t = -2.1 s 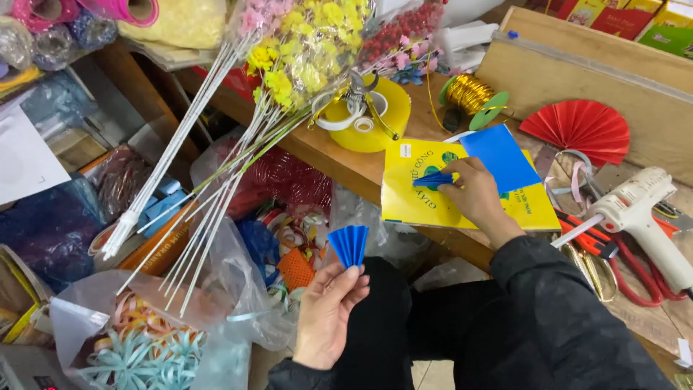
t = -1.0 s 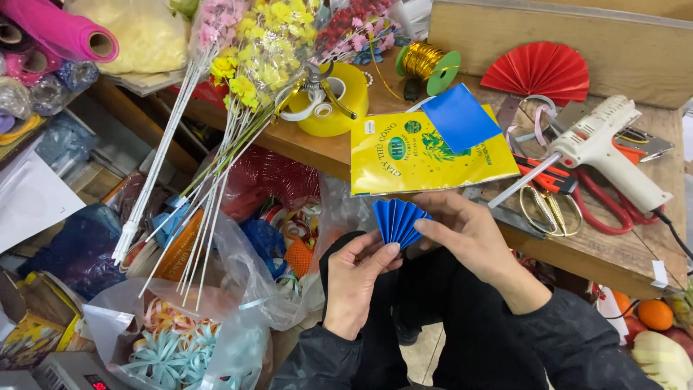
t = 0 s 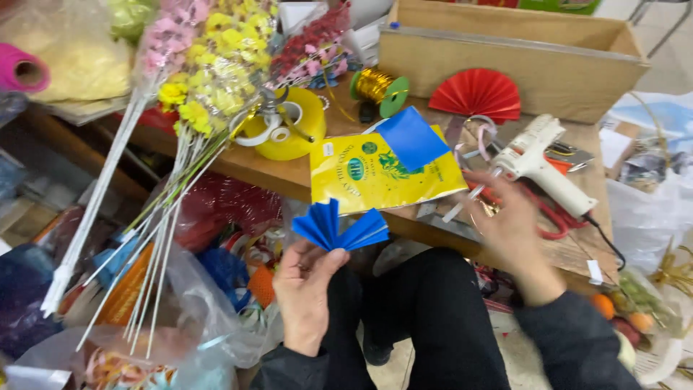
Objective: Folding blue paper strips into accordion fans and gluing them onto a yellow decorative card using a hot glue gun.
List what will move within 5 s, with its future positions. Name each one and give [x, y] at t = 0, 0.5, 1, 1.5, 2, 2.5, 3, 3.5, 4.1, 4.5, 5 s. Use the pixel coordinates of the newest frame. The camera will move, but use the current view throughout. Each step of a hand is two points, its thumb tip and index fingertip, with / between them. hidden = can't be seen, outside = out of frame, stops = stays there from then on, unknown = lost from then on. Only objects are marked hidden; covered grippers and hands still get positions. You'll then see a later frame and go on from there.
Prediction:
blue pleated paper fan: [319, 224] [310, 220] [286, 219] [326, 243] [332, 263] [335, 265] [337, 265] [341, 266] [333, 227] [354, 229] [375, 241]
blue pleated paper fan: [363, 231] [360, 222] [336, 206] [373, 217] [382, 222] [382, 222] [382, 223] [384, 227] [394, 230] [416, 242] [431, 263]
white hot glue gun: [537, 158] [534, 152] [541, 135] [553, 253] [519, 289] [509, 282] [521, 277] [533, 271] [528, 163] [508, 165] [508, 165]
left hand: [340, 253]/[322, 242] [338, 241]/[326, 233] [308, 237]/[308, 225] [353, 253]/[331, 244] [362, 261]/[335, 242] [362, 260]/[338, 241] [363, 260]/[342, 240] [367, 262]/[345, 240] [362, 253]/[349, 251] [374, 258]/[373, 250] [391, 277]/[386, 266]
right hand: [456, 196]/[463, 179] [526, 183]/[556, 159] [541, 156]/[552, 151] [572, 312]/[503, 295] [506, 351]/[479, 315] [498, 341]/[475, 296] [500, 333]/[489, 307] [527, 355]/[526, 320] [522, 200]/[554, 164] [479, 221]/[483, 172] [460, 283]/[444, 235]

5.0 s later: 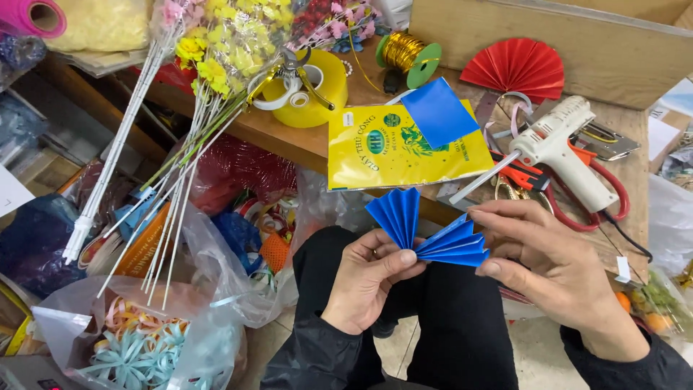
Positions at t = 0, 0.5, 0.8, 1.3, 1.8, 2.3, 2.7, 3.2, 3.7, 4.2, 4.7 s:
blue pleated paper fan: [397, 217] [417, 232] [435, 239] [449, 244] [449, 263] [458, 249] [455, 239] [446, 264] [441, 262] [439, 268] [442, 253]
left hand: [411, 255]/[406, 243] [427, 272]/[428, 250] [432, 278]/[430, 255] [435, 281]/[436, 265] [433, 302]/[446, 287] [430, 279]/[444, 257] [430, 261]/[431, 252] [443, 278]/[435, 269] [432, 276]/[428, 274] [429, 277]/[427, 277] [431, 287]/[433, 271]
right hand: [488, 267]/[474, 215] [496, 260]/[481, 225] [498, 259]/[481, 224] [469, 282]/[455, 210] [465, 298]/[436, 204] [454, 258]/[463, 198] [449, 250]/[471, 200] [448, 273]/[465, 216] [450, 273]/[461, 212] [448, 274]/[464, 222] [467, 271]/[465, 196]

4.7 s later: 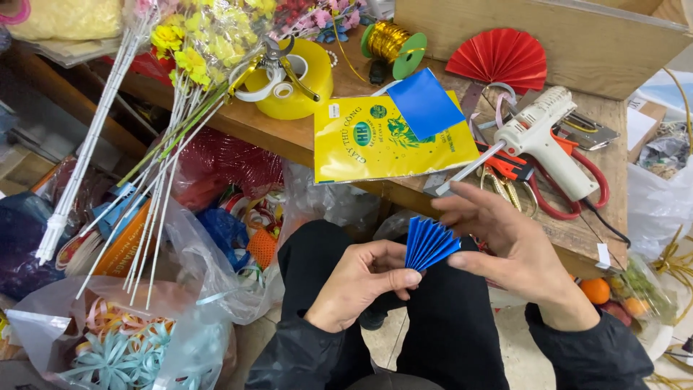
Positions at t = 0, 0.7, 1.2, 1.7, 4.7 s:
blue pleated paper fan: [430, 243] [406, 220] [403, 225] [399, 221] [301, 248]
yellow craft paper packet: [394, 139] [394, 139] [394, 139] [394, 139] [377, 132]
left hand: [419, 277]/[421, 261] [389, 245]/[390, 227] [392, 238]/[387, 225] [382, 234]/[379, 228] [309, 257]/[321, 264]
right hand: [455, 260]/[453, 185] [442, 235]/[446, 206] [430, 234]/[441, 203] [433, 228]/[442, 211] [436, 159]/[424, 135]

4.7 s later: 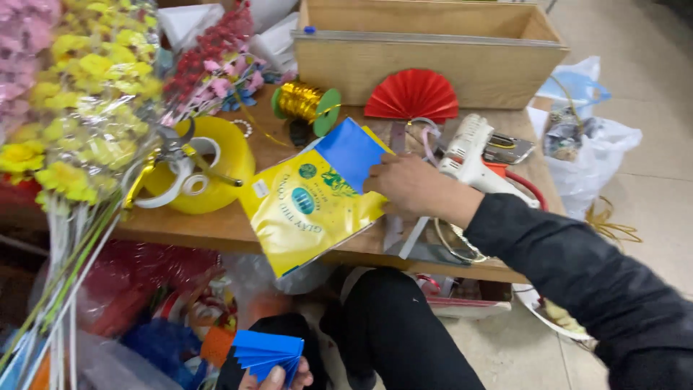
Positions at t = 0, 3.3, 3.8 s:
blue pleated paper fan: [267, 353] [220, 370] [275, 366]
gold wire strand: hidden [310, 182] [367, 283]
yellow craft paper packet: [316, 202] [319, 186] [319, 186]
left hand: [279, 362]/[296, 362] [246, 373]/[232, 352] [266, 379]/[283, 350]
right hand: [386, 212]/[366, 190] [339, 197]/[334, 196] [361, 365]/[348, 359]

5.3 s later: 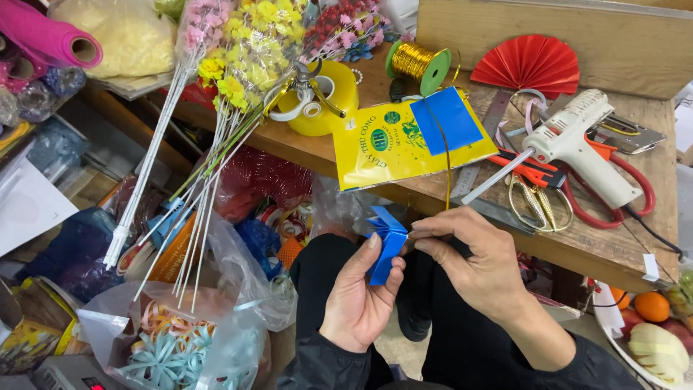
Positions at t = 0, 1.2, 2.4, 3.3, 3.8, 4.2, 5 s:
blue pleated paper fan: [387, 243] [378, 236] [363, 234] [371, 236] [389, 255] [381, 250] [372, 252]
gold wire strand: [447, 195] [442, 198] [423, 217] [419, 214] [408, 204] [421, 207] [410, 206]
left hand: [378, 241]/[390, 235] [396, 254]/[370, 227] [383, 242]/[365, 225] [396, 248]/[367, 233] [406, 260]/[391, 241] [391, 252]/[377, 234] [392, 253]/[377, 242]
right hand: [421, 242]/[418, 224] [448, 242]/[451, 207] [426, 249]/[420, 207] [427, 244]/[426, 200] [422, 248]/[423, 209] [509, 198]/[508, 180] [456, 209]/[452, 203]

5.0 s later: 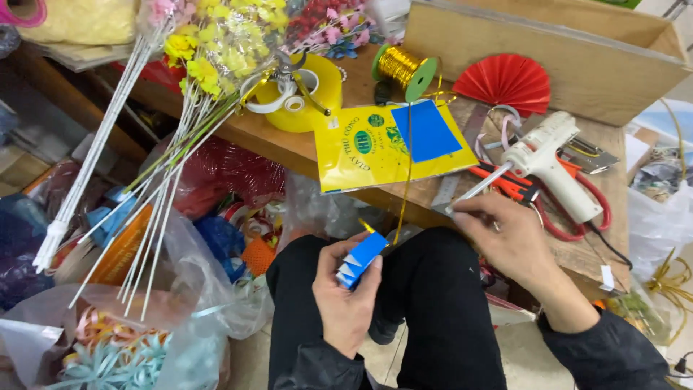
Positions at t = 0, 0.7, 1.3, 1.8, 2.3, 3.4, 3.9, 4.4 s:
blue pleated paper fan: [362, 259] [375, 262] [407, 298] [408, 309] [406, 306] [385, 311] [373, 312] [356, 309]
gold-handled scissors: [513, 213] [513, 213] [513, 213] [513, 213] [513, 213] [515, 207] [550, 302] [455, 299]
gold wire strand: [403, 212] [419, 184] [397, 231] [396, 249] [422, 275] [417, 292] [408, 294] [395, 293]
left hand: [383, 260]/[366, 249] [386, 275]/[375, 238] [398, 264]/[398, 260] [403, 276]/[420, 275] [404, 270]/[411, 273] [392, 272]/[394, 280] [382, 274]/[386, 278] [365, 269]/[371, 273]
right hand: [445, 217]/[440, 210] [377, 223]/[377, 231] [411, 260]/[401, 257] [428, 284]/[423, 280] [437, 281]/[435, 277] [524, 229]/[538, 214] [559, 347]/[548, 295] [464, 305]/[436, 303]

